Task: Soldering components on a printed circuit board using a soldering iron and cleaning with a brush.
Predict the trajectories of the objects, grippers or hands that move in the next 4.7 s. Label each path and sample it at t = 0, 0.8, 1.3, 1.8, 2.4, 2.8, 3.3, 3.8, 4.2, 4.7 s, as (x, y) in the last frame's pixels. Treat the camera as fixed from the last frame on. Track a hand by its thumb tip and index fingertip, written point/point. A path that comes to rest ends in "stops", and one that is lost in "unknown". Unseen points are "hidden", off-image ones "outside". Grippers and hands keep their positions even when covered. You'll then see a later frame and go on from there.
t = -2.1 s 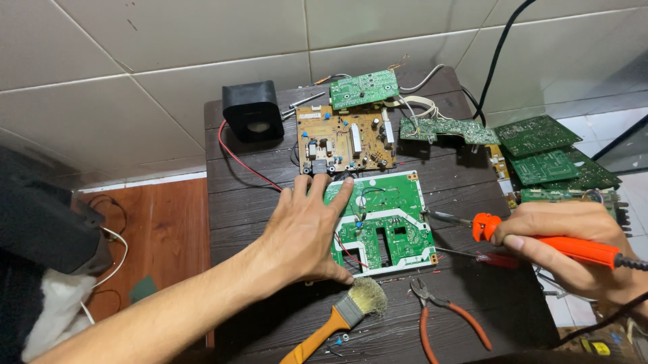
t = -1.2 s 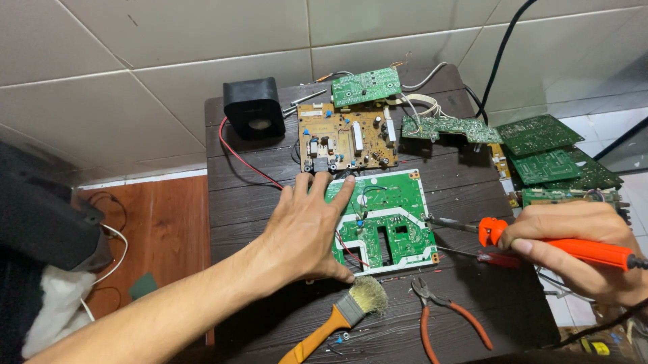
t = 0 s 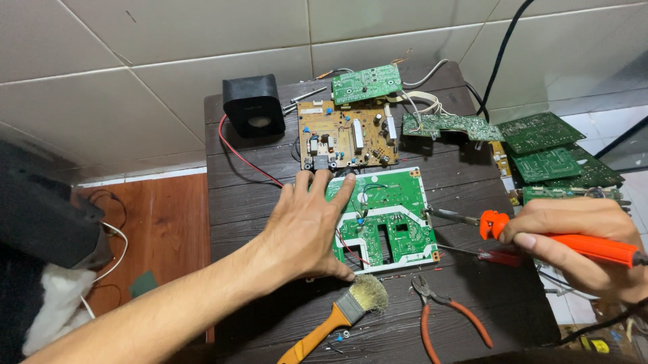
orange soldering iron: (521, 233) (520, 234) (519, 235) (519, 233) (524, 239) (529, 237) (576, 218) (625, 220) (626, 237) (625, 238)
thin red and black board wires: (348, 250) (348, 250) (348, 250) (348, 250) (348, 250) (348, 250) (348, 250) (348, 250) (331, 237) (331, 240)
left hand: (352, 279)/(350, 174) (352, 278)/(350, 174) (352, 279)/(350, 174) (351, 278)/(349, 175) (351, 278)/(349, 175) (352, 278)/(350, 174) (349, 283)/(347, 175) (341, 264)/(318, 220) (327, 318)/(318, 297) (334, 314)/(325, 310)
right hand: (520, 233)/(511, 248) (516, 234)/(506, 246) (518, 236)/(507, 248) (516, 234)/(505, 246) (525, 240)/(511, 251) (530, 239)/(515, 249) (588, 221)/(558, 229) (636, 218)/(602, 226) (630, 238)/(608, 245) (631, 238)/(600, 243)

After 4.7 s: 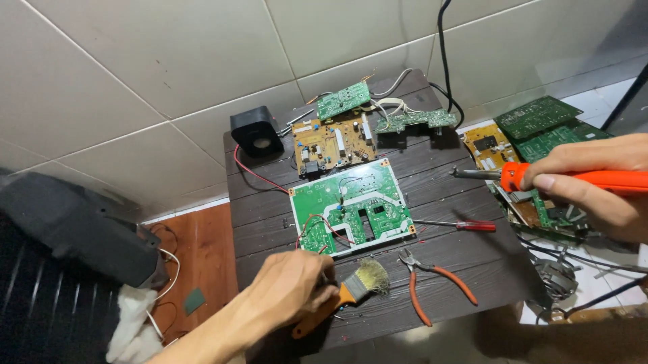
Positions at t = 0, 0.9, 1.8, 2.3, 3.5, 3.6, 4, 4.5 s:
orange soldering iron: (540, 178) (522, 176) (529, 180) (534, 183) hidden hidden hidden hidden
small black speaker: (256, 132) (256, 132) (256, 132) (258, 132) (178, 191) (175, 196) (179, 221) (184, 211)
thin red and black board wires: (313, 218) (308, 242) (311, 222) stops
left hand: (331, 286)/(323, 284) (307, 240)/(303, 239) (233, 183)/(237, 184) (216, 182)/(213, 177) (184, 202)/(170, 180) (185, 206)/(168, 187) (198, 220)/(168, 222) (206, 220)/(164, 219)
right hand: (541, 176)/(526, 187) (523, 175)/(510, 187) (529, 179)/(514, 187) (536, 183)/(520, 193) (482, 193)/(476, 191) (465, 200)/(459, 197) (295, 299)/(297, 284) (278, 296)/(285, 289)

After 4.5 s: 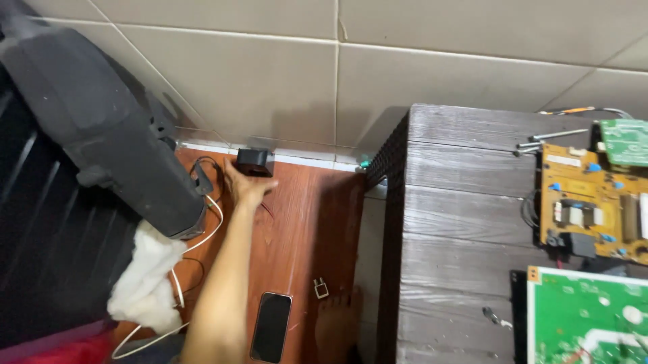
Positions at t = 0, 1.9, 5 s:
left hand: (275, 181)/(223, 159) outside outside

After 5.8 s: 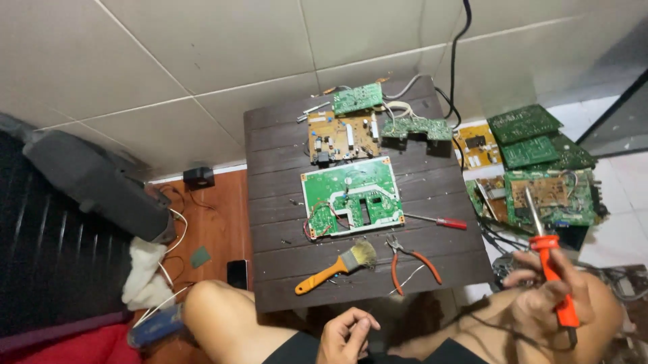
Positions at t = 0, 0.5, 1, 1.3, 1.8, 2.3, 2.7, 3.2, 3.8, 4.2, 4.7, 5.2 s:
orange soldering iron: (547, 255) (446, 254) (400, 279) (396, 283) (411, 278) (397, 291) (392, 286) (390, 286) (387, 287) (387, 287) (385, 286) (380, 286)
thin silver solder wire: (408, 278) (408, 278) (382, 295) (380, 307) (338, 266) (349, 259) stops
left hand: (376, 311)/(383, 325) (381, 316)/(392, 321) (375, 308)/(376, 308) (365, 313)/(368, 321) (331, 276)/(329, 272) (334, 272)/(333, 269) stops
right hand: (546, 282)/(562, 244) (425, 270)/(442, 265) (388, 298)/(392, 298) (390, 305)/(389, 297) (420, 306)/(413, 276) (401, 305)/(397, 295) (398, 295)/(393, 289) (396, 294)/(390, 287) (391, 295)/(387, 289) (391, 295)/(387, 289) (389, 294)/(386, 287) (384, 294)/(379, 288)

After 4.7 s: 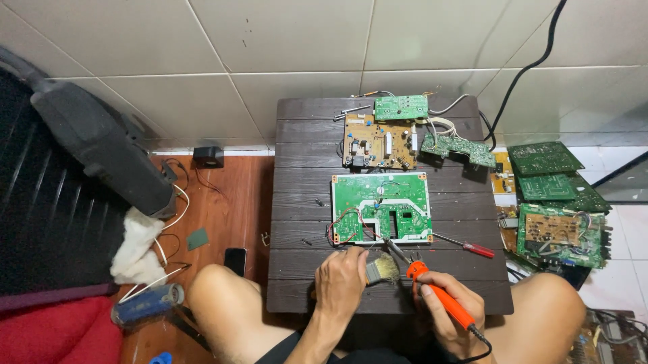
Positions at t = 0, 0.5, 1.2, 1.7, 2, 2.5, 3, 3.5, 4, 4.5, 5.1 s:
left hand: (366, 255)/(364, 253) (366, 254)/(362, 256) (367, 253)/(362, 255) (369, 253)/(364, 255) (370, 252)/(365, 255) (373, 250)/(368, 253) (372, 250)/(367, 254) (374, 247)/(368, 252) (375, 248)/(369, 254) (356, 234)/(345, 222) (354, 218)/(347, 211)

